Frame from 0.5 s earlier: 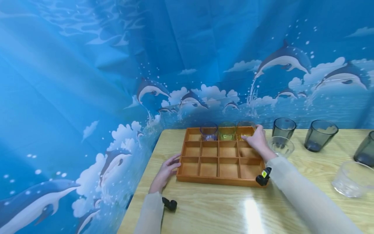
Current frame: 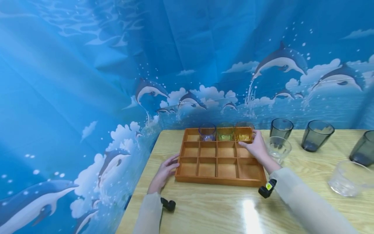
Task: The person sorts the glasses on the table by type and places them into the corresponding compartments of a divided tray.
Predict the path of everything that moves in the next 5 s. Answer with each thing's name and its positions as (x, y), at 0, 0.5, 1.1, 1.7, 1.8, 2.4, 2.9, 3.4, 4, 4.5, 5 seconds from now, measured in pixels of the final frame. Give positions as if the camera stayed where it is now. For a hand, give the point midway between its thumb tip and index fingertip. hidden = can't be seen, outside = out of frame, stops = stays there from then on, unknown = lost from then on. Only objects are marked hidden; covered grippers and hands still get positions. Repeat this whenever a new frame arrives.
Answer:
right hand: (247, 135) (245, 145) (262, 155) (287, 157) (290, 157) (287, 152) (281, 146) (278, 144) (279, 145) (277, 151) (275, 150)

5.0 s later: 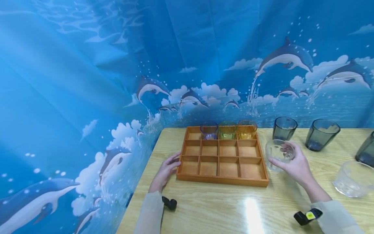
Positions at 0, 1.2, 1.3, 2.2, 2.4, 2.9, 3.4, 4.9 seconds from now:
small clear glass: (279, 155) (251, 149) (248, 148) (223, 141) (218, 140) (209, 141) (209, 143) (209, 145)
right hand: (278, 150) (249, 144) (246, 143) (221, 135) (217, 134) (207, 136) (207, 138) (228, 149)

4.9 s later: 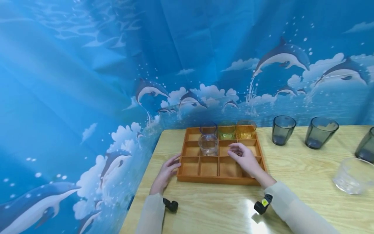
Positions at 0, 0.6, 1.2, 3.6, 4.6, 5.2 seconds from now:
small clear glass: (353, 176) (353, 176) (353, 176) (354, 177) (350, 174) (332, 163)
right hand: (227, 149) (249, 155) (281, 161) (360, 178) (354, 172) (337, 160)

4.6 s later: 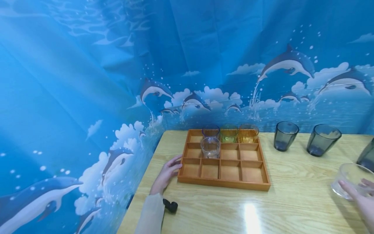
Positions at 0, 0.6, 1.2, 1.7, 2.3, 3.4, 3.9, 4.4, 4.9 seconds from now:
small clear glass: (352, 182) (335, 170) (307, 160) (289, 155) (266, 151) (234, 144) (231, 145) stops
right hand: (356, 180) (339, 168) (311, 156) (290, 152) (268, 148) (235, 141) (232, 142) (233, 144) (234, 146)

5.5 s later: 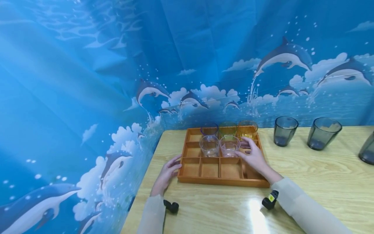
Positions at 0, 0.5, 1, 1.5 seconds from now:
right hand: (238, 145) (244, 149) (260, 151) (274, 156)

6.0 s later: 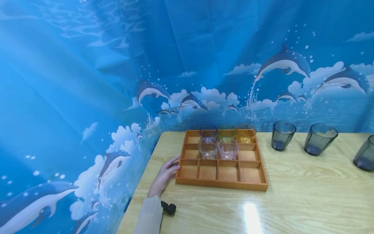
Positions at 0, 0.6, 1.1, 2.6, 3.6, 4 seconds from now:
small clear glass: hidden hidden (350, 174) (279, 156) (255, 144) (252, 145)

